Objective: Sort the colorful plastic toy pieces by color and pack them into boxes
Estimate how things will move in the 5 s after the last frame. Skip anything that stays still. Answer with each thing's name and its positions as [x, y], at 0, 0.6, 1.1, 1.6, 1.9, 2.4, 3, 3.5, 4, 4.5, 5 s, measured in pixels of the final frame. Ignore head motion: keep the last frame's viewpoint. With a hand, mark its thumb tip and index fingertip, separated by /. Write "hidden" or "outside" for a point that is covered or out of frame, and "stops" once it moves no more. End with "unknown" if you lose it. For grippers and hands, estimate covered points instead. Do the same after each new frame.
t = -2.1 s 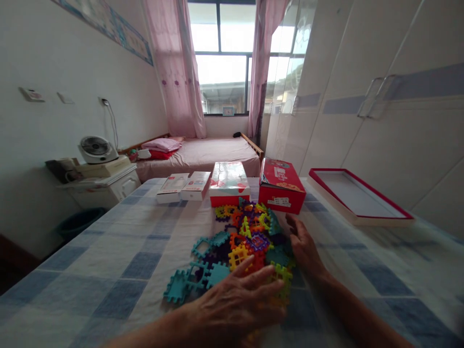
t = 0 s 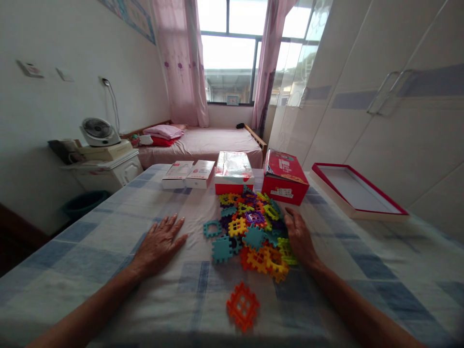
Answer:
orange window toy piece: [243, 306] [245, 272] [246, 252] [262, 245] stops
lime green window toy piece: [287, 251] [287, 251] [287, 251] [287, 251] [298, 252] [299, 247] [287, 236] [296, 246] stops
right hand: [289, 215]/[286, 207] [232, 326]/[228, 307] [242, 245]/[244, 248] [295, 223]/[292, 219] [292, 262]/[291, 242] [298, 250]/[295, 246] [286, 232]/[281, 232] [293, 224]/[292, 215] [298, 225]/[292, 216] [299, 232]/[285, 216] [293, 227]/[287, 214]

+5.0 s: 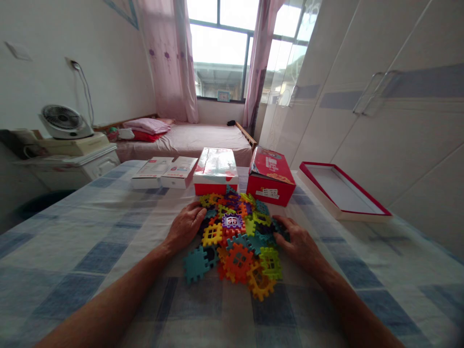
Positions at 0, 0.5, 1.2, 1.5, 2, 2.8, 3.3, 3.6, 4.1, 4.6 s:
orange window toy piece: [239, 261] [239, 261] [239, 261] [239, 261] [244, 254] [246, 272] [246, 272] hidden hidden hidden
left hand: [205, 209]/[209, 211] [206, 209]/[209, 212] [215, 218]/[222, 217] [212, 214]/[217, 224] [220, 226]/[217, 233] [223, 230]/[230, 218] [226, 234]/[229, 226] [254, 322]/[272, 286] [228, 243]/[237, 226] [211, 215]/[210, 211]
right hand: [276, 232]/[271, 217] [268, 239]/[267, 216] [234, 247]/[225, 228] [255, 226]/[252, 225] [255, 230]/[253, 227] [243, 240]/[237, 225] [262, 226]/[257, 218] [267, 232]/[263, 217] [255, 238]/[253, 221] [258, 245]/[254, 222]

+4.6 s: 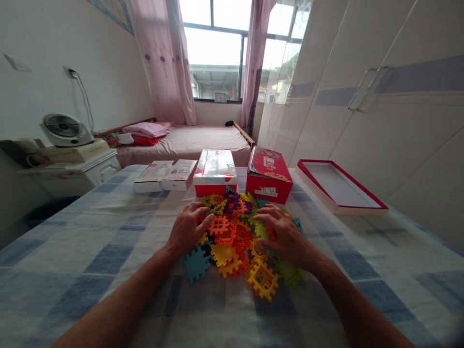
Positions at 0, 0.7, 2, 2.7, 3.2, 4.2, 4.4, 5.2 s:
yellow arch toy piece: [262, 278] [262, 264] [265, 263] [310, 227] [331, 231] [375, 240] stops
yellow arch toy piece: [259, 249] [260, 245] hidden [282, 253] [282, 253] [282, 243] [278, 251] [271, 241]
right hand: [258, 241]/[254, 220] [268, 281]/[260, 255] [266, 274]/[265, 264] [312, 217]/[313, 216] unknown

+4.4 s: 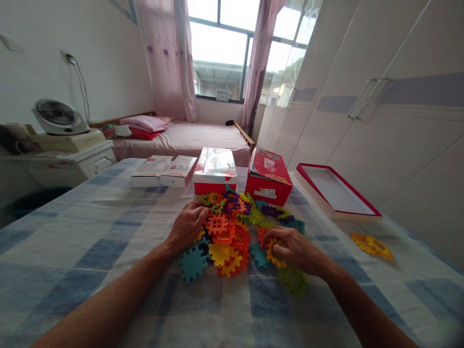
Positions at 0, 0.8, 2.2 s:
yellow arch toy piece: [276, 253] [268, 243] [274, 243]
right hand: [277, 244]/[265, 243] [269, 236]/[260, 228] [277, 239]/[266, 227]

